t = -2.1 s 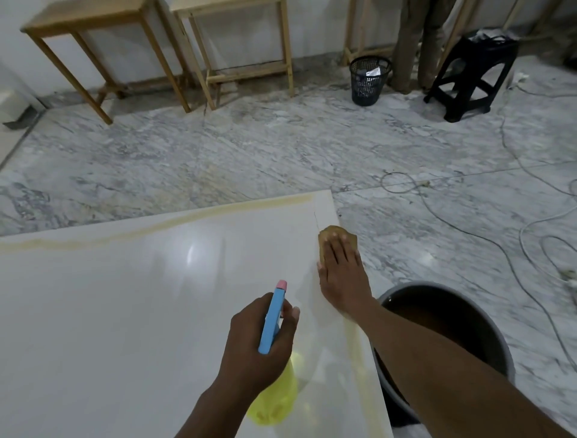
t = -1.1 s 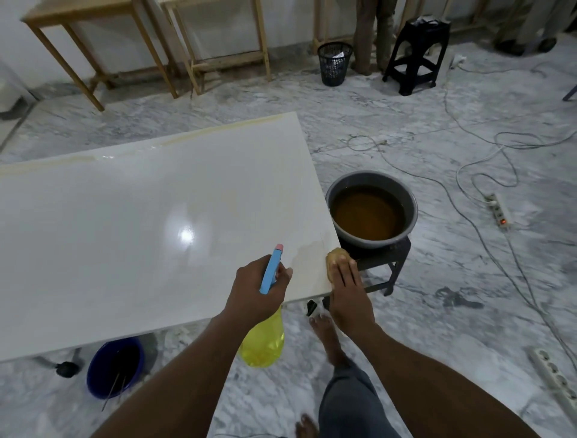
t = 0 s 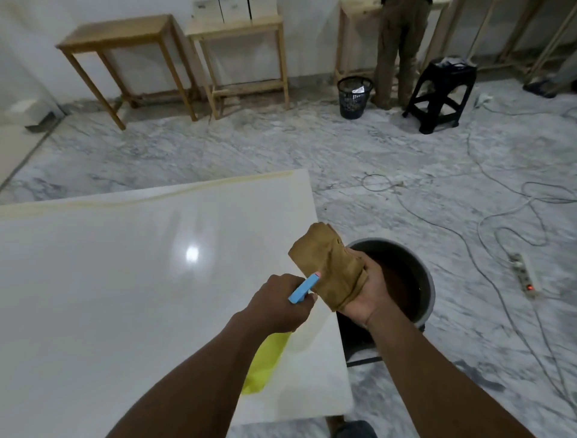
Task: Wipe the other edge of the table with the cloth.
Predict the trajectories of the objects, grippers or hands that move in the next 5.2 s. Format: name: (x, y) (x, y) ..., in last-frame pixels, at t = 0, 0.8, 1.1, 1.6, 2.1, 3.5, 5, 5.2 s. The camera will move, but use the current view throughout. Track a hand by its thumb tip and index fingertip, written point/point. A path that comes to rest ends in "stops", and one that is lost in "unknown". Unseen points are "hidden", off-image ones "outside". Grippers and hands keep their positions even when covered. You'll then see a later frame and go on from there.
yellow spray bottle with blue trigger: (273, 345) (279, 220) (277, 225) (279, 259) (261, 414) (467, 380) (463, 132) (436, 117)
brown cloth: (329, 265) (300, 180) (299, 183) (307, 230) (323, 332) outside (496, 86) (449, 75)
left hand: (315, 292)/(305, 301) (295, 188)/(290, 193) (293, 195)/(288, 199) (298, 223)/(293, 225) (291, 347)/(281, 353) (495, 318)/(489, 327) (460, 100)/(458, 105) (429, 90)/(431, 91)
right hand: (349, 253)/(322, 257) (301, 163)/(306, 166) (304, 175)/(306, 168) (308, 223)/(314, 216) (328, 324)/(333, 310) outside/(548, 308) (501, 68)/(483, 78) (456, 56)/(437, 72)

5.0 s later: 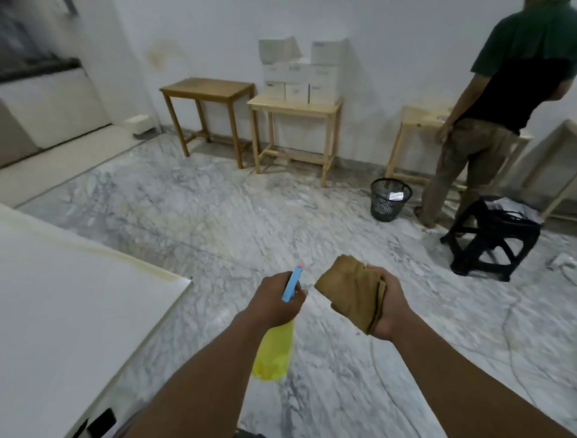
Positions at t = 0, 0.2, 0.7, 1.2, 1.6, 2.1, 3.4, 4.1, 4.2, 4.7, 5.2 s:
yellow spray bottle with blue trigger: (277, 337) (267, 296) (205, 246) (155, 220) (128, 183) (56, 169) outside outside outside outside outside
brown cloth: (352, 292) (318, 247) (244, 193) (175, 179) (126, 154) (50, 134) outside outside outside outside outside
left hand: (302, 289)/(293, 295) (285, 255)/(279, 260) (208, 215)/(203, 217) (147, 192)/(143, 199) (122, 162)/(119, 168) (57, 153)/(50, 155) outside outside outside outside outside
right hand: (365, 269)/(341, 272) (332, 228)/(310, 237) (246, 174)/(232, 185) (171, 160)/(160, 174) (122, 140)/(110, 153) (39, 121)/(36, 134) outside outside outside outside outside

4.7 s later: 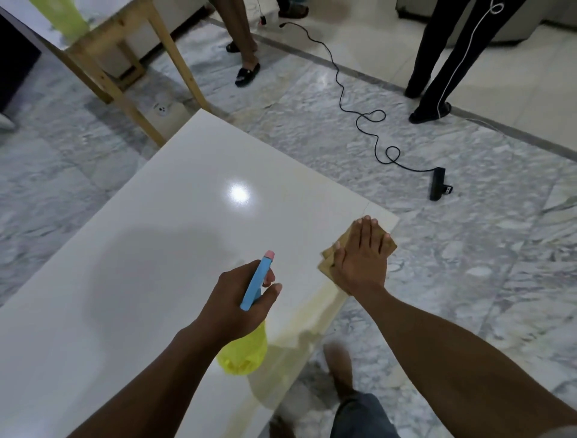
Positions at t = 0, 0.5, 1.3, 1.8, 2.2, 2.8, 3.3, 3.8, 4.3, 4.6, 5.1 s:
yellow spray bottle with blue trigger: (246, 338) outside outside outside outside outside outside outside outside outside outside
brown cloth: (352, 255) (309, 320) (241, 420) (236, 425) (237, 416) (221, 434) outside outside outside outside outside
left hand: (279, 283)/(269, 282) (202, 388)/(194, 384) outside outside outside outside outside outside outside outside outside
right hand: (341, 245)/(363, 225) (296, 311)/(320, 286) (225, 415)/(253, 382) (218, 430)/(245, 394) (221, 409)/(266, 388) (210, 436)/(234, 402) outside outside outside outside outside

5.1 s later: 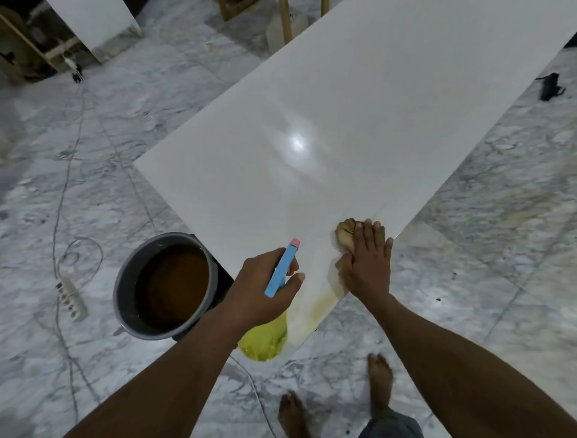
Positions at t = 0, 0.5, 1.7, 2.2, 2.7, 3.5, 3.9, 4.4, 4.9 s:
yellow spray bottle with blue trigger: (266, 326) (194, 387) (308, 312) (506, 159) outside outside outside outside (535, 32)
brown cloth: (349, 238) (282, 312) (451, 274) outside outside outside outside (574, 15) (533, 63)
left hand: (303, 271)/(294, 272) (240, 327)/(228, 333) (376, 266)/(359, 264) outside outside outside outside outside (571, 9)/(550, 17)
right hand: (351, 254)/(360, 227) (285, 328)/(298, 296) (496, 270)/(453, 248) outside outside outside outside (576, 12)/outside (534, 59)/(543, 54)

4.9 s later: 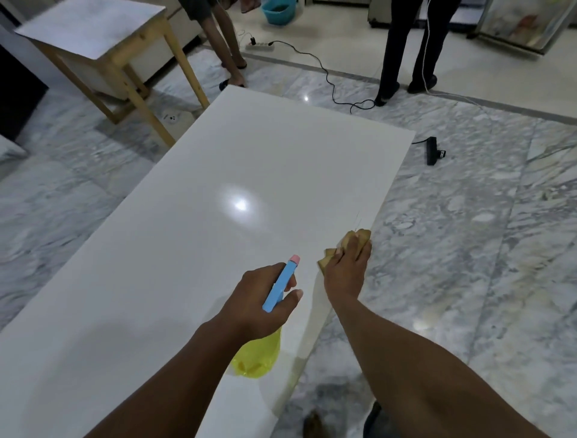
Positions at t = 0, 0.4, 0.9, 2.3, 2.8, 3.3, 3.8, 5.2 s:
yellow spray bottle with blue trigger: (260, 341) outside outside hidden hidden outside outside outside
brown cloth: (343, 249) (291, 351) outside outside outside outside outside outside
left hand: (303, 290)/(291, 287) (220, 424)/(212, 417) outside outside outside outside outside outside
right hand: (341, 249)/(352, 235) (286, 363)/(307, 333) outside outside outside outside outside outside

